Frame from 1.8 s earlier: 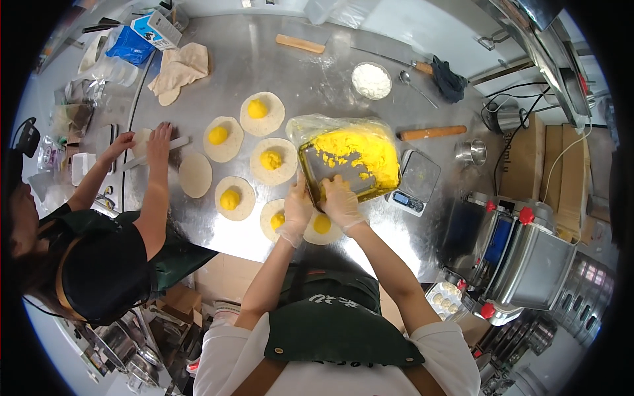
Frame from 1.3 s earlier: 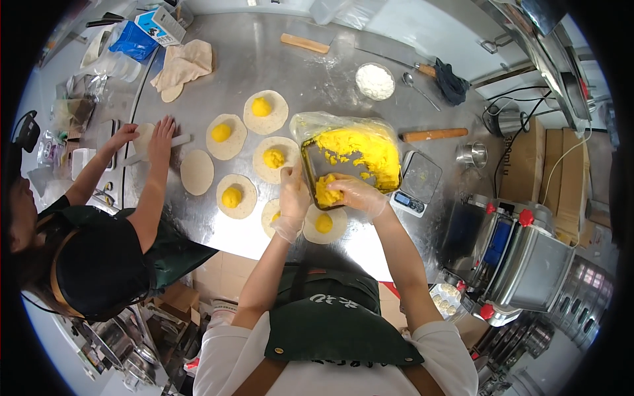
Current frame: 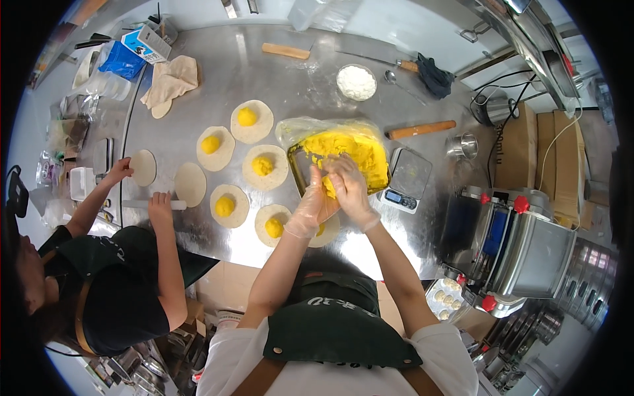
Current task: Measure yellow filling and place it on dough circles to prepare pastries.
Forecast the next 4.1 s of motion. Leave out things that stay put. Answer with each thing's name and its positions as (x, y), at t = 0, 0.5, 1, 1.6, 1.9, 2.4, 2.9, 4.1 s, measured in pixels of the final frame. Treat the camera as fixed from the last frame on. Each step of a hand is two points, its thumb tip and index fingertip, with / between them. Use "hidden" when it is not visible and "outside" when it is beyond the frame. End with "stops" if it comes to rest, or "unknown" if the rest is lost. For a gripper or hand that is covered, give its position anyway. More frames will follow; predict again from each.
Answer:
left hand: (320, 168)/(338, 165) (323, 166)/(338, 161) (317, 166)/(336, 159) (313, 165)/(333, 162) (304, 166)/(329, 165) (305, 165)/(328, 154) (329, 168)/(340, 159) (313, 171)/(332, 159)
right hand: (334, 174)/(330, 166) (326, 172)/(324, 161) (323, 180)/(319, 163) (328, 188)/(333, 171) (332, 187)/(337, 174) (332, 178)/(330, 164) (324, 173)/(329, 153) (312, 187)/(311, 163)

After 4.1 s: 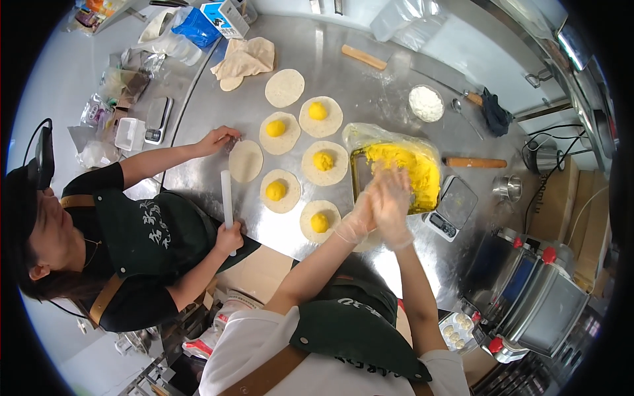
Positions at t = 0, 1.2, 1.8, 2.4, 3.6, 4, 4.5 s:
yellow filling ball: hidden (463, 206) (460, 204) (460, 204) (381, 215) (250, 167) (247, 161)
left hand: (374, 178)/(393, 172) (366, 173)/(373, 171) (360, 173)/(370, 171) (355, 172)/(366, 172) (367, 187)/(393, 190) (255, 162)/(254, 158) (242, 157)/(232, 145)
right hand: (371, 192)/(375, 170) (452, 208)/(466, 196) (466, 220)/(485, 208) (459, 217)/(477, 203) (382, 204)/(389, 179) (388, 224)/(389, 213) (409, 222)/(413, 211)

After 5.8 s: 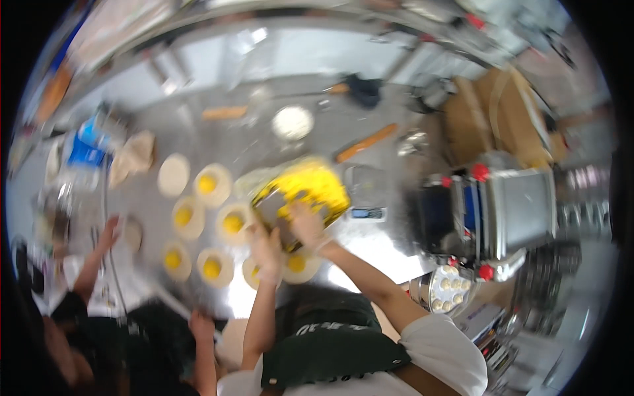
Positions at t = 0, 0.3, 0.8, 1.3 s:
left hand: (273, 232)/(254, 218) (258, 226)/(250, 207) (262, 213)/(266, 202) (253, 211)/(258, 205)
right hand: (289, 220)/(286, 210) (269, 229)/(270, 225) (281, 214)/(277, 212) (281, 218)/(281, 213)

